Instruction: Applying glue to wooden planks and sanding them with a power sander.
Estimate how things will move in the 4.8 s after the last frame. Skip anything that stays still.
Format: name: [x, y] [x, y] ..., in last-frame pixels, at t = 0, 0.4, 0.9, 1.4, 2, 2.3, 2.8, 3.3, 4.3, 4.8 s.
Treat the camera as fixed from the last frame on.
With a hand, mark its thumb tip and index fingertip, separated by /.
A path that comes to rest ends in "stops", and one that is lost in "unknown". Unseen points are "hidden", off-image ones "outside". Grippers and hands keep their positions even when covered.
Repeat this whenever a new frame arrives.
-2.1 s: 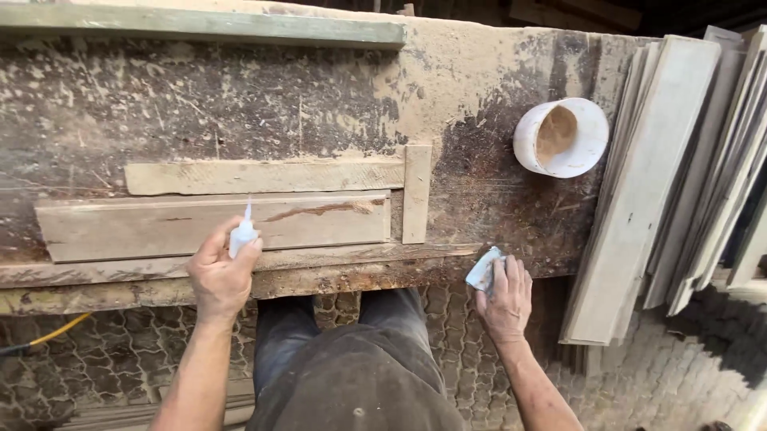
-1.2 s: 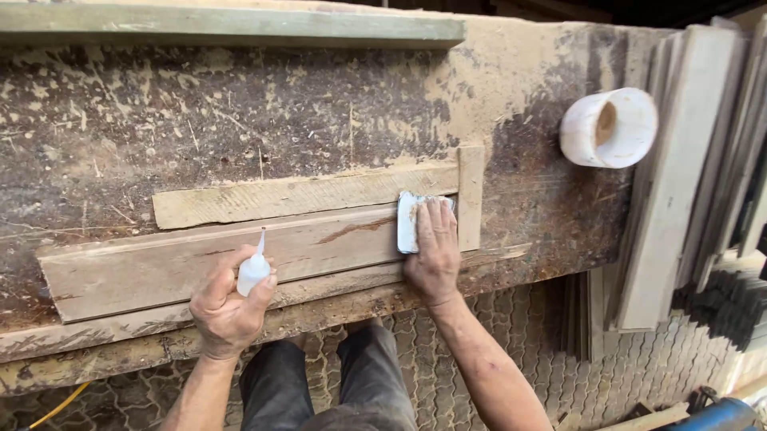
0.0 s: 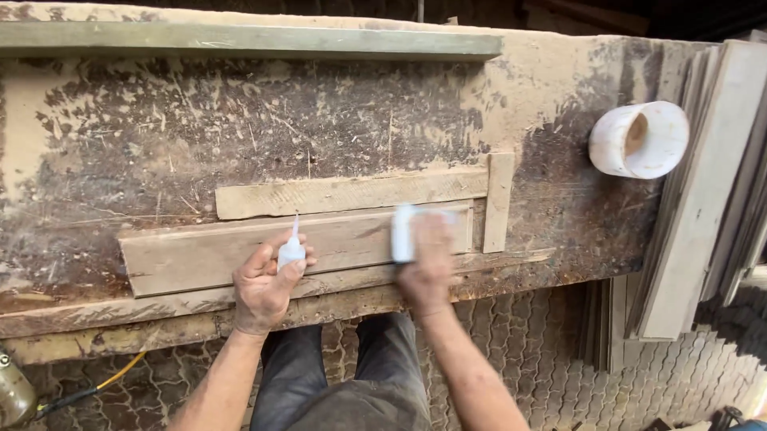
small white glue bottle: [291, 253] [254, 258] [254, 257] [250, 268] [391, 269] [435, 252] [426, 250] [382, 260] [353, 230] [448, 226]
light blue folded sandpaper: [417, 233] [368, 252] [425, 227] [433, 233] [540, 214] [561, 202] [560, 195] [559, 192] [606, 214] [606, 214]
left hand: [298, 257]/[293, 229] [263, 269]/[257, 243] [256, 269]/[251, 243] [251, 281]/[245, 257] [422, 268]/[413, 260] [471, 246]/[461, 249] [459, 241]/[450, 246] [411, 255]/[404, 261] [375, 275]/[367, 260] [401, 295]/[382, 272]
right hand: [408, 242]/[411, 214] [372, 259]/[363, 237] [403, 242]/[408, 217] [413, 245]/[417, 220] [535, 219]/[538, 198] [553, 218]/[560, 187] [554, 210]/[560, 181] [548, 207]/[557, 179] [507, 213]/[524, 182] unknown

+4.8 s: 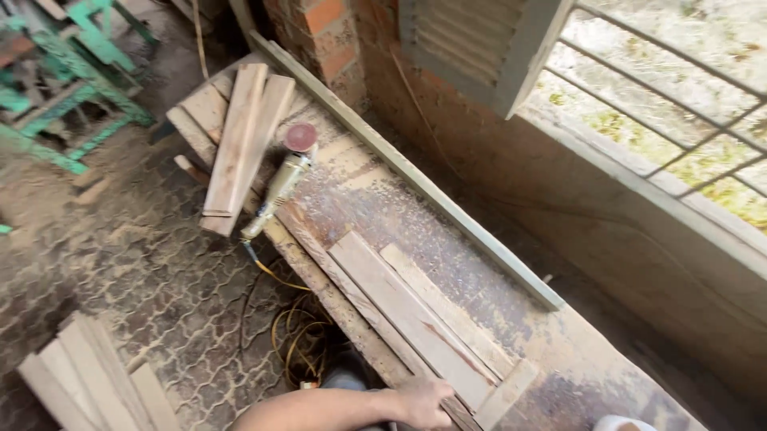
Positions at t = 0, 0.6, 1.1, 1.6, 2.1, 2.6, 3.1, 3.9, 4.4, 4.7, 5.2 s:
power sander with yellow disc: [284, 180] [230, 152] [304, 258] [321, 290] [324, 297] [336, 311] [374, 374] [398, 394] [420, 428] [378, 358] [346, 318]
left hand: [448, 423]/[449, 400] [245, 163]/[219, 143] [281, 246]/[280, 256] [292, 296]/[294, 301] [300, 301]/[294, 319] [314, 330]/[300, 355] [374, 401]/[357, 408] outside outside [363, 379]/[351, 382] [329, 342]/[317, 359]

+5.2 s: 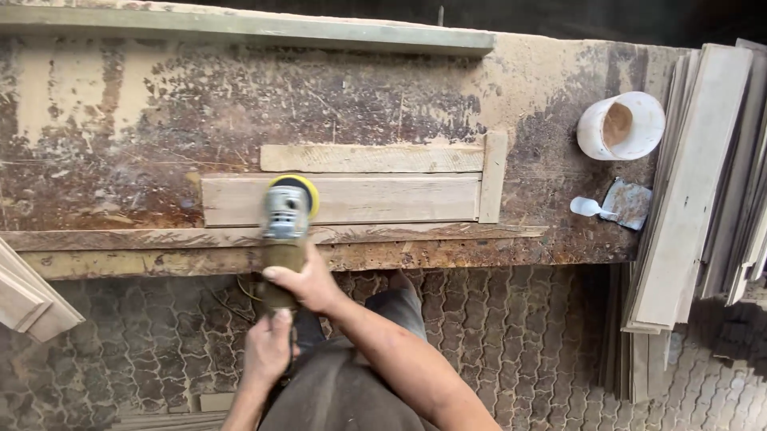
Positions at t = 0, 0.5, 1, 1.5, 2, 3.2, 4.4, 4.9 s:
power sander with yellow disc: [284, 245] [445, 245] [253, 256] [355, 253] [343, 263] [373, 266] [314, 254] [414, 258]
left hand: [283, 310]/[293, 322] [431, 294]/[412, 302] [261, 314]/[274, 328] [344, 312]/[339, 318] [335, 327]/[329, 324] [359, 324]/[350, 330] [311, 315]/[319, 327] [397, 312]/[380, 318]
right hand: [268, 273]/[271, 245] [435, 258]/[426, 247] [231, 285]/[243, 252] [344, 273]/[347, 252] [331, 285]/[331, 269] [362, 287]/[360, 271] [299, 285]/[302, 258] [402, 273]/[393, 262]

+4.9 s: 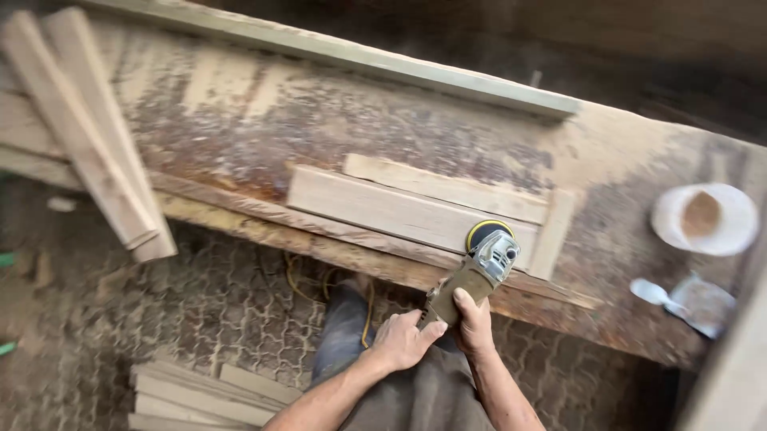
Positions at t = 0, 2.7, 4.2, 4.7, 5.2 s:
power sander with yellow disc: [471, 281] [400, 288] [478, 406] [444, 326] [313, 259]
pinkish wooden plank with knot: [81, 132] [50, 120] [371, 213] [388, 241] [388, 241]
left hand: [443, 325]/[420, 329] [98, 179]/[95, 188] [372, 222]/[369, 216] [370, 304]/[372, 267] [308, 321]/[316, 329]
right hand: [457, 291]/[449, 279] [382, 307]/[390, 289] [469, 413]/[474, 381] [431, 331]/[433, 307] [301, 279]/[311, 260]

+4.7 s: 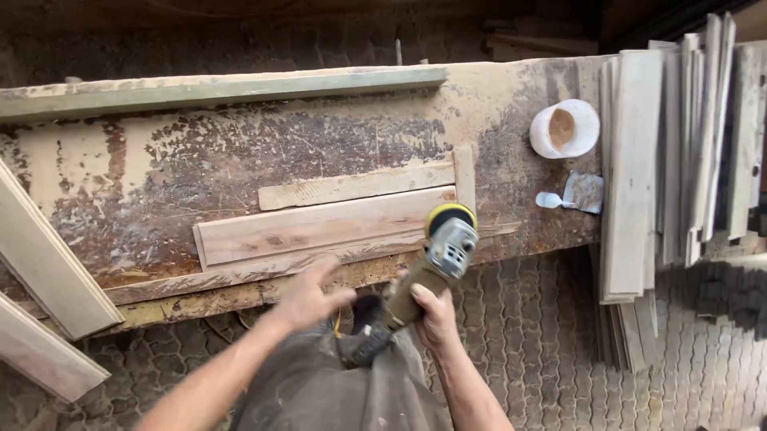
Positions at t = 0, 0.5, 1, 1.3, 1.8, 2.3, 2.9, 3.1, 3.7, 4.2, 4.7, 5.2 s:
power sander with yellow disc: [423, 281] [285, 281] [444, 260] [425, 260] [447, 266] [431, 266] [427, 259] [416, 260] [213, 311] [395, 258] [310, 286] [261, 321]
left hand: [355, 294]/[341, 263] [306, 336]/[317, 340] [441, 311]/[425, 316] [435, 311]/[424, 321] [443, 316]/[424, 315] [442, 319]/[424, 317] [430, 316]/[416, 322] [420, 310]/[405, 310] [235, 366]/[256, 381] [400, 312]/[387, 321] [316, 350]/[319, 355] [278, 380]/[290, 393]
right hand: [415, 290]/[408, 271] [284, 302]/[284, 282] [448, 274]/[438, 261] [437, 274]/[430, 253] [455, 278]/[442, 260] [436, 286]/[432, 264] [434, 276]/[427, 260] [412, 278]/[404, 266] [205, 341]/[210, 312] [390, 277]/[385, 274] [300, 315]/[301, 298] [248, 356]/[252, 326]

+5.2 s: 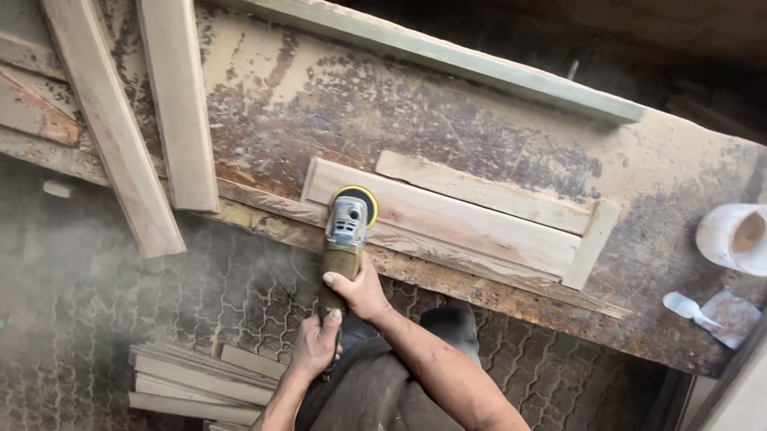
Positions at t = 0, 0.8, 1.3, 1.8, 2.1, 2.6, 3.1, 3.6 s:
power sander with yellow disc: [343, 254] [462, 271] [356, 239] [324, 243] [413, 261] [506, 293] [321, 246] [474, 280]
left hand: [336, 312]/[338, 329] [444, 327]/[427, 319] [348, 299]/[351, 311] [325, 304]/[332, 324] [399, 319]/[395, 323] [490, 343]/[467, 327] [321, 306]/[327, 330] [453, 339]/[440, 331]
right hand: [325, 278]/[335, 255] [448, 292]/[446, 276] [340, 263]/[350, 242] [309, 270]/[322, 244] [403, 288]/[409, 260] [490, 311]/[483, 297] [297, 279]/[309, 248] [462, 310]/[456, 293]

